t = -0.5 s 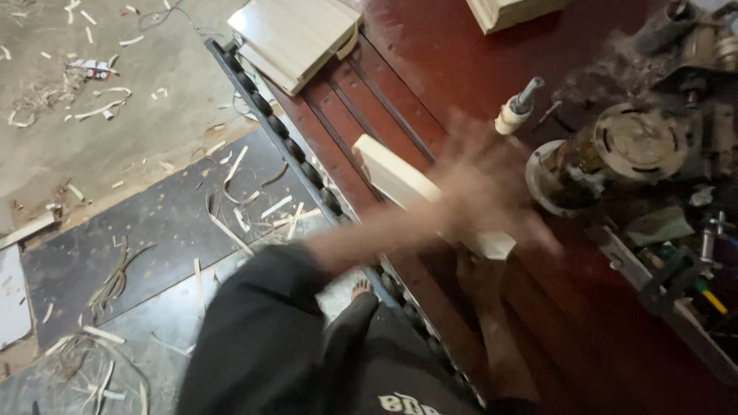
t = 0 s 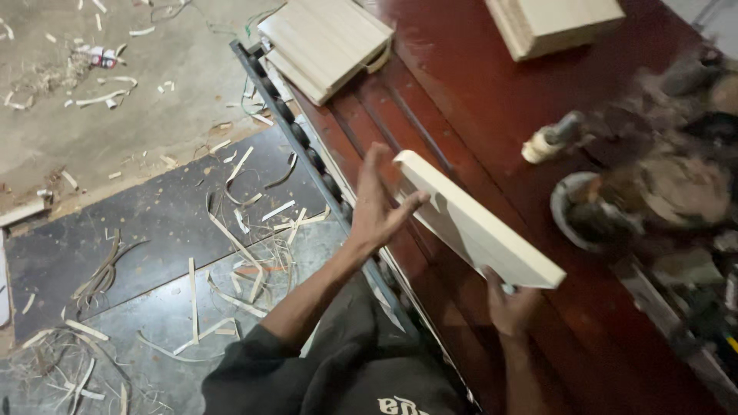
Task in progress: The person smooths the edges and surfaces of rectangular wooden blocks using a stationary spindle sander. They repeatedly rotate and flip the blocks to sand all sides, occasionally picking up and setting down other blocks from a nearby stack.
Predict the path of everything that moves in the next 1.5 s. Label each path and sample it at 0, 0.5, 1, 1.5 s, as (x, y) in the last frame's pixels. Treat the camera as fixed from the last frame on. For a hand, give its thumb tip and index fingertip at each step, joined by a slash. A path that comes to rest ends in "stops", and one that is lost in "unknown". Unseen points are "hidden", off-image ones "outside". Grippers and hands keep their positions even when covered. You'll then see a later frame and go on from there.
pale rectangular wooden board: (475, 224) (340, 73) (351, 89) (327, 104)
left hand: (442, 200)/(398, 141) (294, 110)/(294, 122) (306, 131)/(299, 137) (281, 103)/(275, 113)
right hand: (487, 267)/(509, 254) (384, 53)/(403, 40) (374, 56)/(397, 38) (366, 94)/(390, 87)

